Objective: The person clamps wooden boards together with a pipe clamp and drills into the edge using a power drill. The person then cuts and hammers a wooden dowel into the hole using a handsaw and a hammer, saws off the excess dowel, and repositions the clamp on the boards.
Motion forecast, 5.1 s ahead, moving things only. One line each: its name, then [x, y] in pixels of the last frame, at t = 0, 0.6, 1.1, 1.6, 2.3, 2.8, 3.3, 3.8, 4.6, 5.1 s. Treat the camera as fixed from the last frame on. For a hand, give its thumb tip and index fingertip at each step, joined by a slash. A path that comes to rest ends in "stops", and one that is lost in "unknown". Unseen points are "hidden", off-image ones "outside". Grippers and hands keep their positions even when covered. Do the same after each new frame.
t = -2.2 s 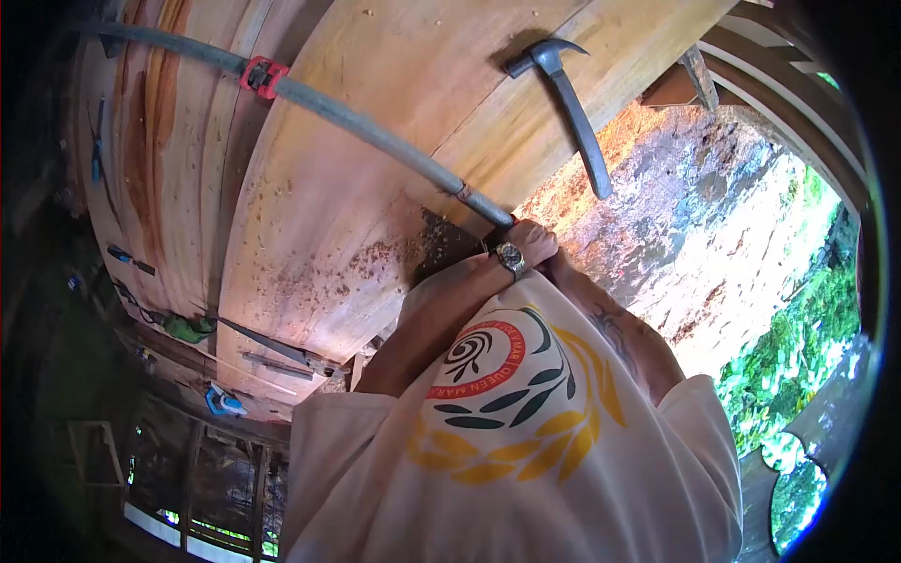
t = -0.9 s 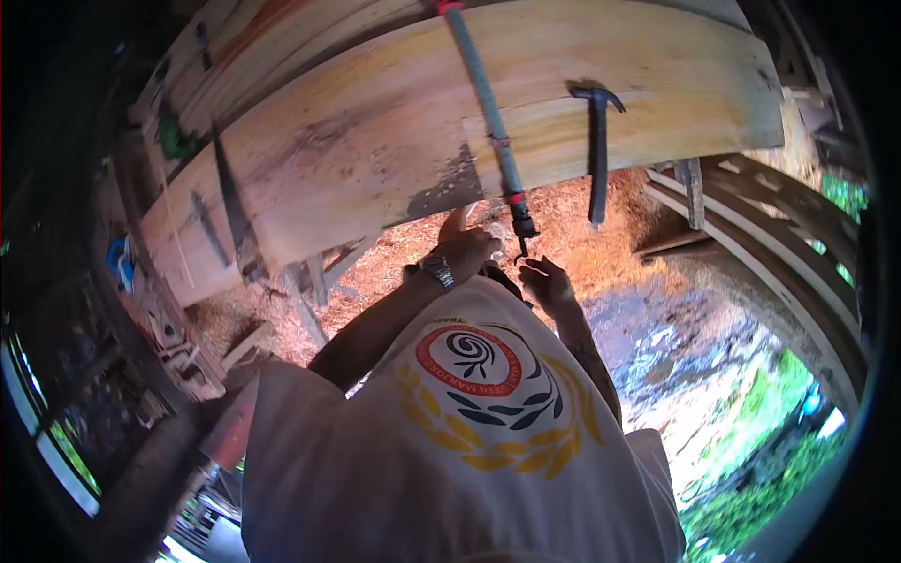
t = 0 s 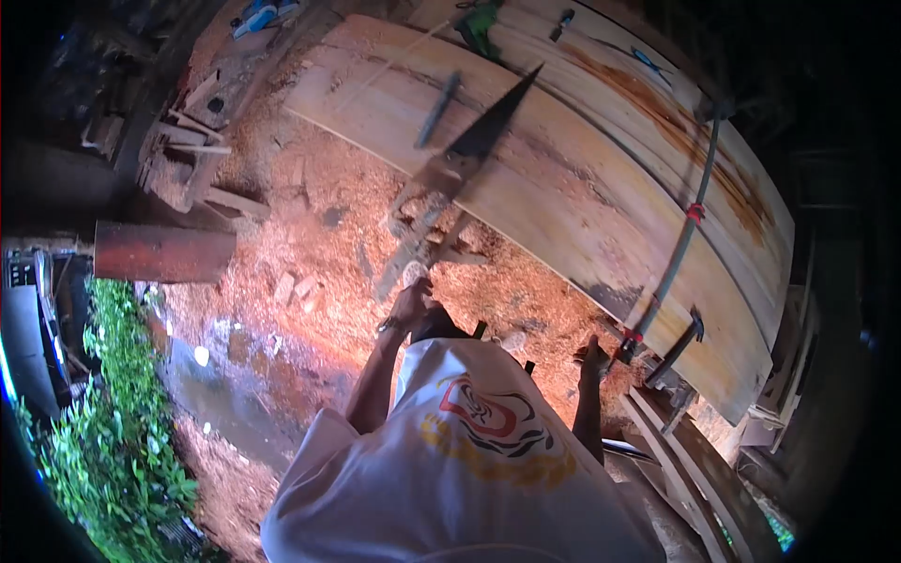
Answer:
green power drill: [479, 28] [479, 28] [481, 27] [503, 12] outside [615, 124] [698, 234] [700, 301] [727, 293] [719, 308]
left hand: [426, 299]/[431, 288] [386, 133]/[389, 129] [479, 27]/[470, 23] [515, 21]/[492, 11] [553, 5]/outside [560, 132]/[581, 137] [659, 220]/[667, 234] [701, 274]/[708, 283] [583, 306]/[590, 309] [614, 290]/[621, 293]
right hand: [593, 335]/[581, 349] [541, 256]/[536, 261] [602, 244]/[597, 245] [611, 247]/[606, 252] [656, 200]/[659, 198] [638, 166]/[624, 136] [731, 224]/[731, 218] [716, 287]/[714, 275] [760, 301]/[753, 278] [749, 309]/[741, 291]

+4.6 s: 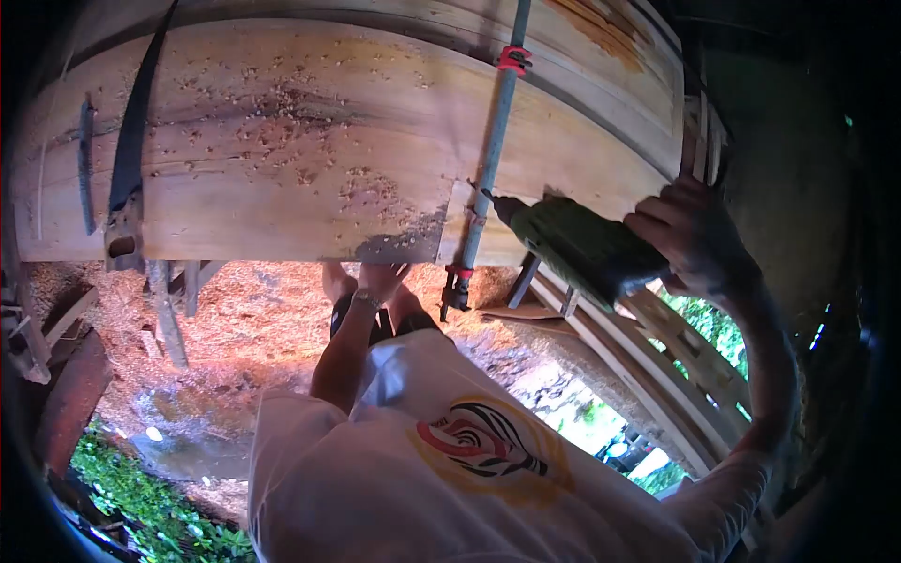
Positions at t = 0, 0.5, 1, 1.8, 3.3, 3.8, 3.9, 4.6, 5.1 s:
green power drill: [580, 246] [577, 247] [572, 244] [612, 260] [594, 250] stops
left hand: [379, 246]/[392, 243] [422, 195]/[434, 194] [359, 270]/[372, 272] [636, 264]/[609, 239] [618, 265]/[588, 238] stops
right hand: [659, 264]/[640, 226] [635, 256]/[615, 231] [643, 246]/[616, 220] [654, 232]/[635, 220] [635, 234]/[618, 222] [637, 235]/[618, 221] [637, 232]/[618, 217] stops

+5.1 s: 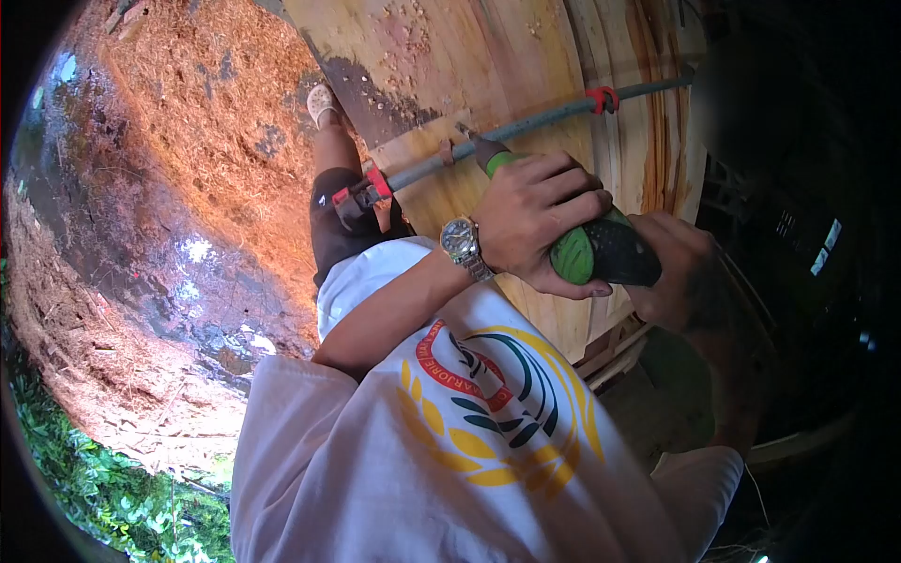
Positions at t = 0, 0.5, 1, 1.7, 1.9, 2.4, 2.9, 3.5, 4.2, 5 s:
green power drill: [584, 238] [589, 231] [599, 222] [605, 216] [604, 217] [600, 216] [583, 216] [575, 209] [569, 202] [561, 190]
left hand: [600, 281]/[602, 207] [600, 268]/[605, 201] [609, 254]/[615, 186] [614, 248]/[613, 182] [615, 247]/[616, 184] [615, 244]/[615, 174] [601, 247]/[598, 174] [594, 244]/[587, 170] [586, 241]/[573, 168] [580, 232]/[559, 158]
right hand: [630, 271]/[631, 222] [630, 261]/[637, 234] [635, 246]/[635, 218] [637, 238]/[642, 215] [638, 241]/[645, 219] [641, 245]/[645, 215] [643, 250]/[641, 213] [640, 241]/[637, 204] [631, 231]/[629, 197] [618, 208]/[612, 174]

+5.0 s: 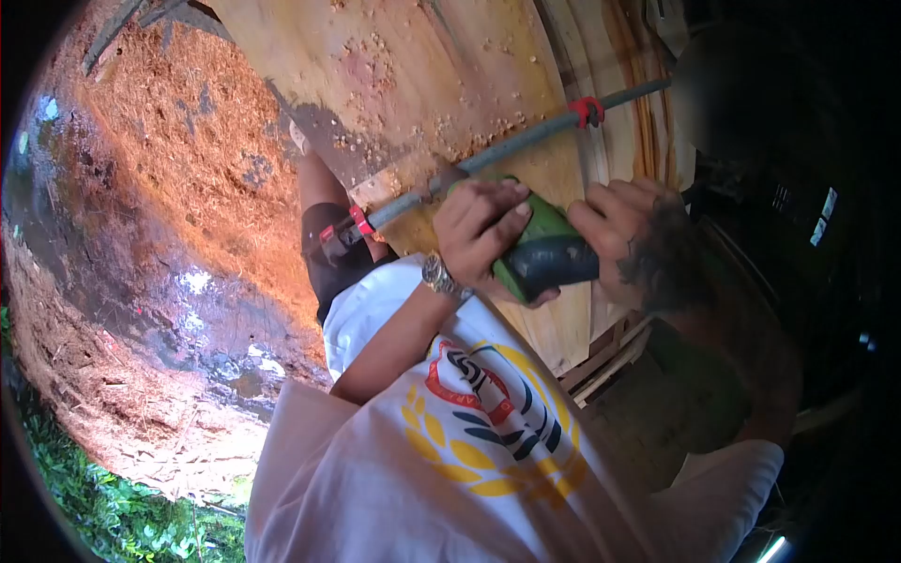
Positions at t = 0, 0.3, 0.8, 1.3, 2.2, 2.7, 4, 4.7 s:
green power drill: [535, 242] [546, 243] [527, 241] [510, 219] [603, 255] [605, 247] [605, 246] [593, 224]
left hand: [556, 282]/[530, 211] [558, 277]/[539, 206] [545, 271]/[517, 206] [530, 242]/[499, 184] [621, 293]/[623, 227] [625, 280]/[625, 216] [625, 275]/[623, 208] [621, 257]/[609, 188]
right hand: [596, 252]/[587, 221] [601, 256]/[587, 213] [587, 246]/[566, 209] [569, 228]/[548, 189] [648, 280]/[652, 251] [647, 269]/[653, 244] [653, 269]/[656, 242] [648, 251]/[651, 222]

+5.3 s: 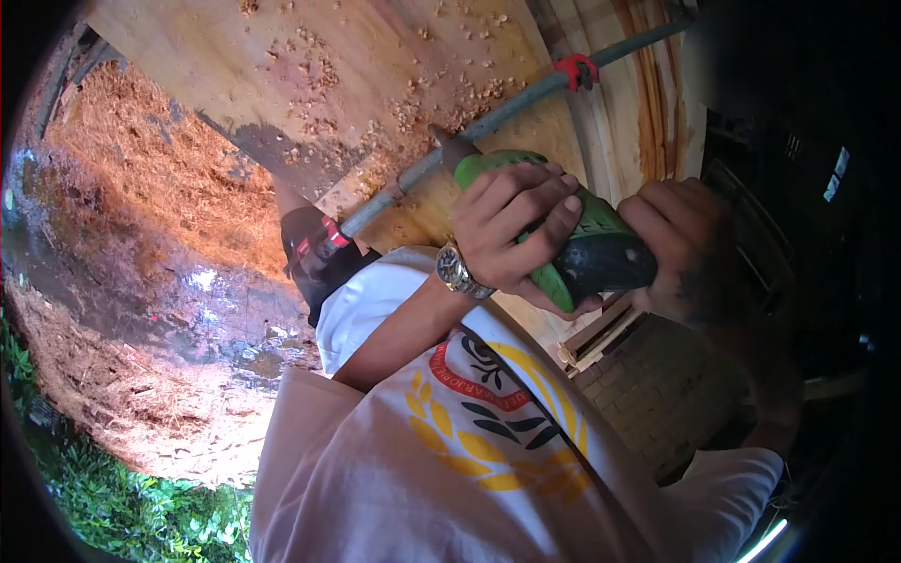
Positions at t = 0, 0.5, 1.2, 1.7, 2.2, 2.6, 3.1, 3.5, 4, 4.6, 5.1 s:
green power drill: [566, 236] [536, 197] [654, 284] [555, 210] outside outside outside outside stops
claw hammer: [479, 253] [479, 253] [479, 253] [479, 253] [479, 253] [479, 253] [479, 253] [479, 253] [479, 253] [453, 255] [423, 339]
left hand: [603, 287]/[577, 207] [557, 230]/[528, 160] [666, 410]/[700, 311] [589, 210]/[555, 140] outside outside outside [510, 7]/outside [343, 268]/[320, 247] [380, 212]/[396, 183] [304, 220]/[336, 225]
right hand: [638, 252]/[645, 228] [601, 205]/[590, 172] [713, 335]/[724, 303] [601, 301]/[660, 251] [573, 153]/[587, 147] [577, 154]/[595, 148] [576, 155]/[593, 147] [564, 153]/[588, 148] [568, 162]/[590, 157] [454, 254]/[464, 259] [417, 334]/[412, 336]

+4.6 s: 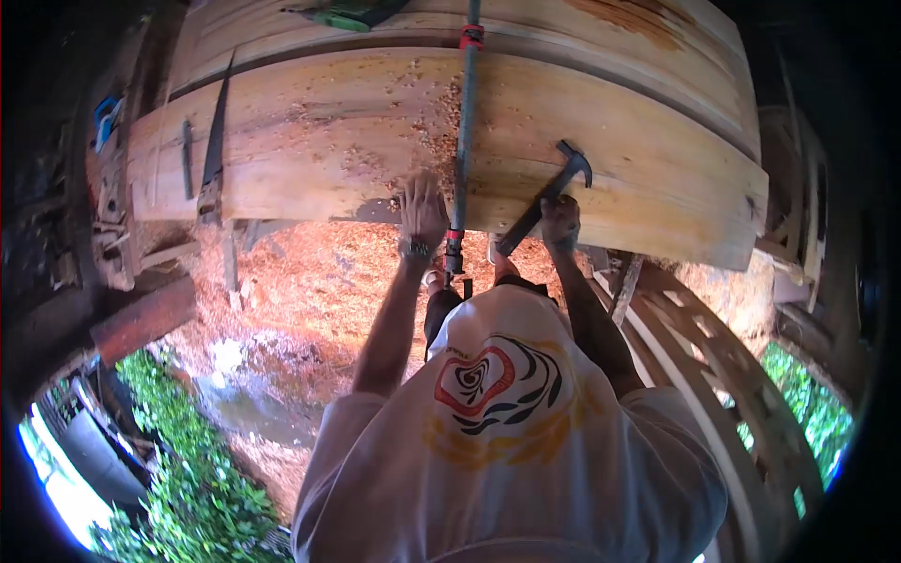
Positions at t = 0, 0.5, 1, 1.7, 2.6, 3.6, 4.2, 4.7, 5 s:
claw hammer: [543, 201] [547, 267] [478, 235] [368, 238] [403, 319] [403, 382] [420, 350] [426, 352] [424, 357]
wooden dowel: hidden hidden hidden [169, 133] [243, 80] [383, 108] [344, 110] [427, 44] [427, 48]
left hand: [439, 193]/[433, 172] [416, 234]/[435, 224] [296, 212]/[300, 210] [152, 174]/[152, 174] [201, 122]/[213, 115] [366, 111]/[376, 103] [362, 120]/[376, 132] outside/[406, 21] outside/[407, 23]
right hand: [544, 200]/[558, 200] [540, 268]/[542, 274] [463, 230]/[471, 246] [356, 239]/[364, 246] [385, 325]/[396, 332] [398, 370]/[397, 378] [409, 335]/[411, 351] [413, 339]/[414, 356] [407, 342]/[409, 358]

